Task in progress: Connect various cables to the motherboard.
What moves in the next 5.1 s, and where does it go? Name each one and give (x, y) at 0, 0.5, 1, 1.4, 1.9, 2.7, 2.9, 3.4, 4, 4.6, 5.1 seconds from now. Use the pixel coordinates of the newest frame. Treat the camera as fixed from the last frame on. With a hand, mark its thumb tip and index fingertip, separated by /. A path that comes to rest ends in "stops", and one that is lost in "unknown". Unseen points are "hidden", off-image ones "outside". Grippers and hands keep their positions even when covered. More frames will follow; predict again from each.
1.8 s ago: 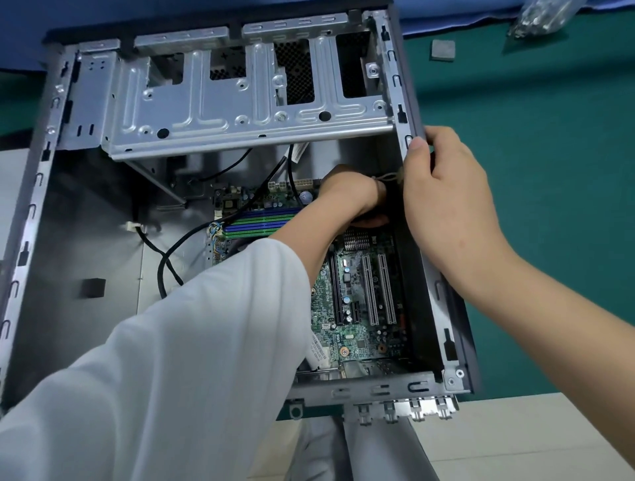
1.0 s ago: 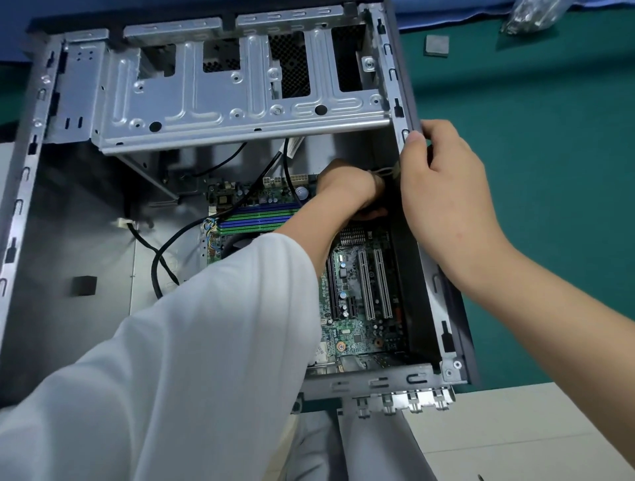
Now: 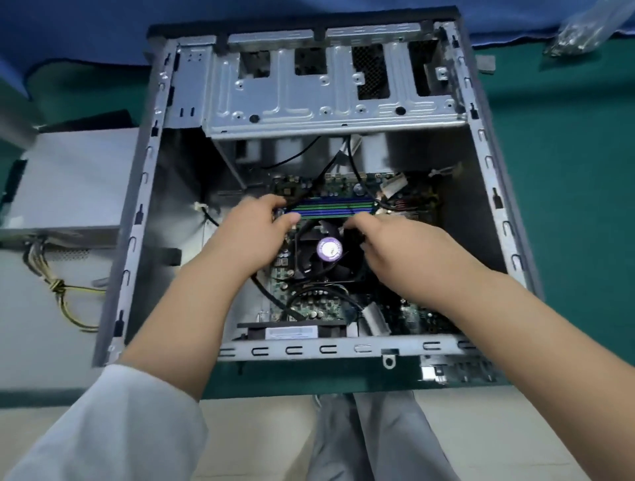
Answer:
black cable with orange connector: (296, 202) (255, 248) (257, 182) (312, 212) (329, 199) (392, 181) (396, 175) (397, 180) (444, 198) (443, 213) (449, 231)
left hand: (294, 212)/(284, 199) (258, 203)/(266, 175) (252, 193)/(261, 172) (276, 193)/(290, 200) (312, 199)/(318, 198) (370, 192)/(379, 179) (375, 192)/(391, 185) (368, 176)/(359, 182) (362, 181)/(350, 187) (370, 190)/(356, 181) (376, 170)/(378, 191)
right hand: (365, 238)/(344, 218) (337, 246)/(323, 200) (296, 290)/(274, 234) (359, 178)/(352, 185) (387, 197)/(375, 194) (402, 188)/(424, 162) (403, 176)/(398, 164) (415, 175)/(417, 164) (509, 111)/(519, 102) (470, 148)/(448, 142) (502, 138)/(475, 216)

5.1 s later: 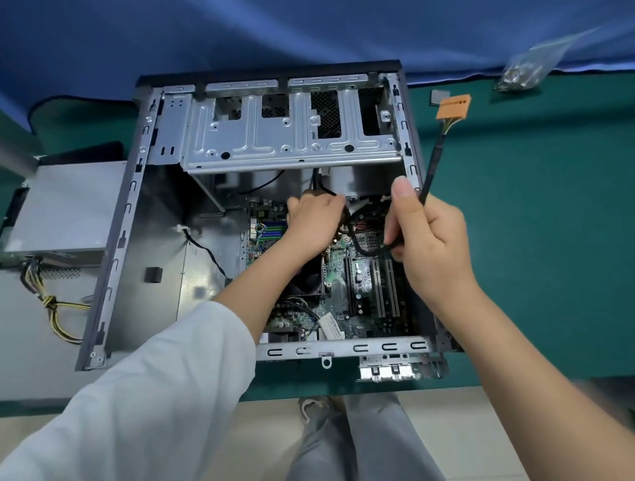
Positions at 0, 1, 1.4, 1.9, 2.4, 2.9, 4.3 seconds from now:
black cable with orange connector: (375, 252) (393, 225) (391, 227) (388, 228) (405, 216) stops
left hand: (335, 196)/(340, 214) (385, 200)/(377, 213) (388, 203)/(370, 216) (390, 193)/(376, 211) (399, 198)/(380, 207) (380, 186)/(369, 208) (379, 198)/(378, 213)
right hand: (400, 181)/(388, 241) (424, 165)/(396, 219) (421, 167)/(396, 214) (413, 168)/(394, 218) (438, 158)/(412, 205) (418, 157)/(395, 201) (429, 161)/(400, 201)

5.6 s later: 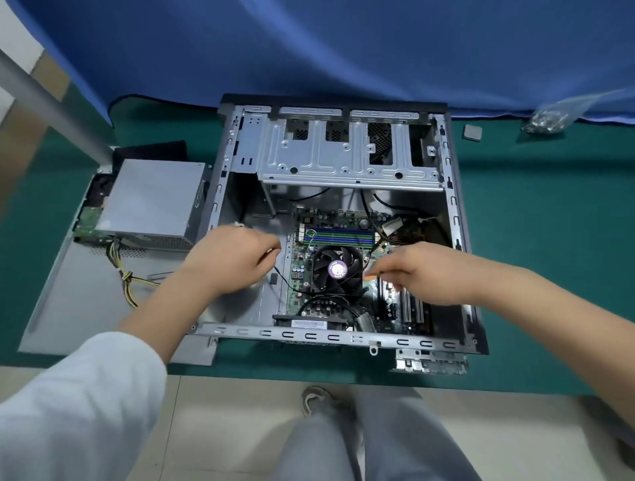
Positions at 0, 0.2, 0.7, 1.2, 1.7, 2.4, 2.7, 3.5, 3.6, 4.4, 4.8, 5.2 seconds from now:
left hand: (278, 246)/(274, 252) (274, 240)/(272, 245) (272, 242)/(268, 248) (271, 241)/(268, 247) (270, 241)/(266, 246) (270, 243)/(262, 249) stops
right hand: (377, 272)/(356, 275) (373, 311)/(369, 314) (406, 310)/(406, 300) (426, 296)/(418, 299) (429, 303)/(428, 313) (427, 302)/(427, 306) (425, 304)/(424, 311) (420, 301)/(418, 303) (421, 301)/(422, 306) (419, 299)/(421, 307) (424, 298)/(423, 305) (420, 303)/(415, 307)

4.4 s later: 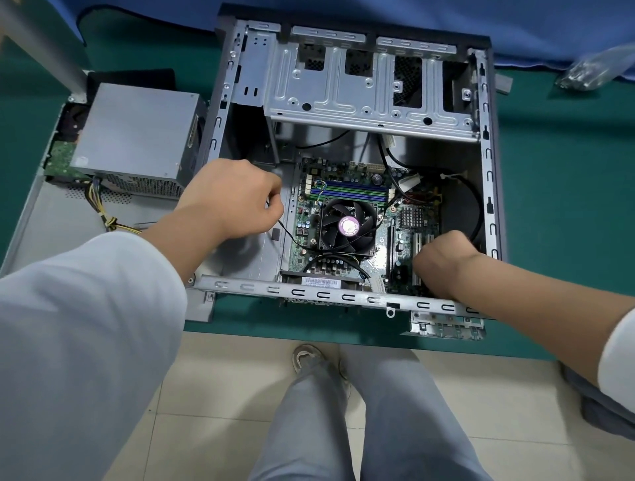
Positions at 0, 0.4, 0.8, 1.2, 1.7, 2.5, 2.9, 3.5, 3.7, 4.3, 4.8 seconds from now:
right hand: (433, 263)/(435, 270) (438, 261)/(437, 269) (433, 266)/(426, 271) (435, 271)/(433, 274) (435, 266)/(434, 268) (438, 267)/(427, 258) (425, 268)/(414, 270) (429, 268)/(417, 269) (426, 267)/(415, 269) (432, 262)/(426, 262) (428, 262)/(425, 269)

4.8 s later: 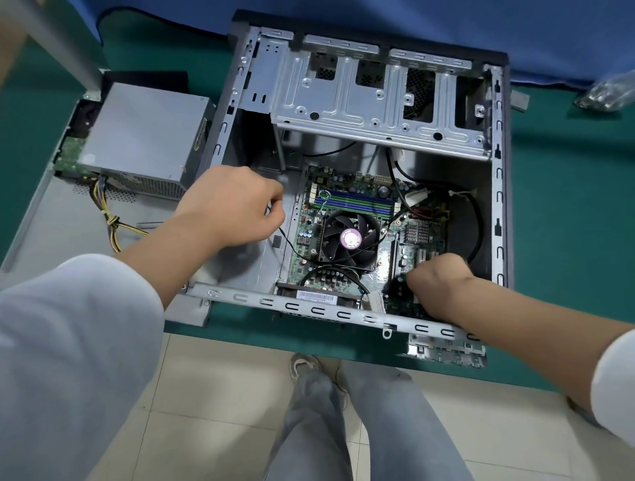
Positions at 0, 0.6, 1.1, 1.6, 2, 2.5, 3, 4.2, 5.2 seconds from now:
left hand: (276, 200)/(267, 206) (276, 200)/(268, 207) (276, 201)/(268, 207) (276, 200)/(268, 207) (276, 197)/(269, 205) (244, 156)/(253, 129) (251, 163)/(256, 144) (195, 204)/(199, 195) (200, 158)/(199, 167)
right hand: (431, 280)/(427, 286) (438, 273)/(430, 284) (430, 279)/(424, 286) (434, 274)/(429, 286) (431, 274)/(424, 285) (389, 182)/(380, 166) (337, 158)/(334, 128) (256, 91)/(269, 72) (257, 97)/(264, 79)

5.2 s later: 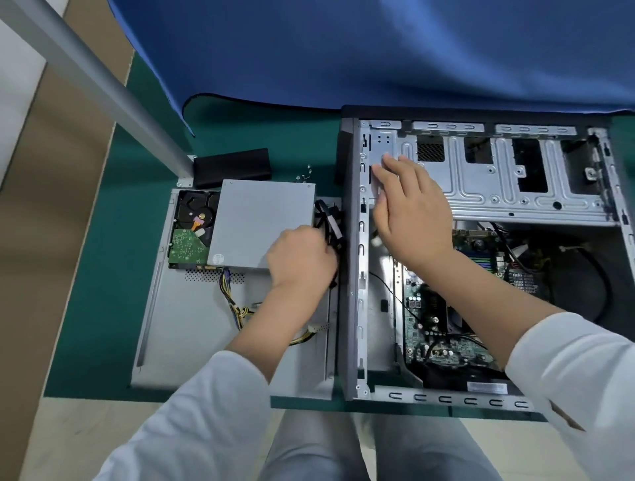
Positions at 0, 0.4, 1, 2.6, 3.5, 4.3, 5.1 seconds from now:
green RAM stick: hidden (310, 250) (489, 260) (497, 244) (494, 241) (455, 250) (454, 244)
left hand: (319, 244)/(316, 251) (308, 241)/(307, 251) (463, 264)/(482, 268) (410, 244)/(404, 241) (406, 248)/(413, 254) (433, 247)/(433, 233) (417, 243)/(424, 232)
right hand: (382, 191)/(380, 169) (395, 228)/(382, 199) (487, 261)/(489, 271) (522, 259)/(513, 257) (498, 256)/(502, 262) (469, 252)/(465, 243) (493, 250)/(487, 239)

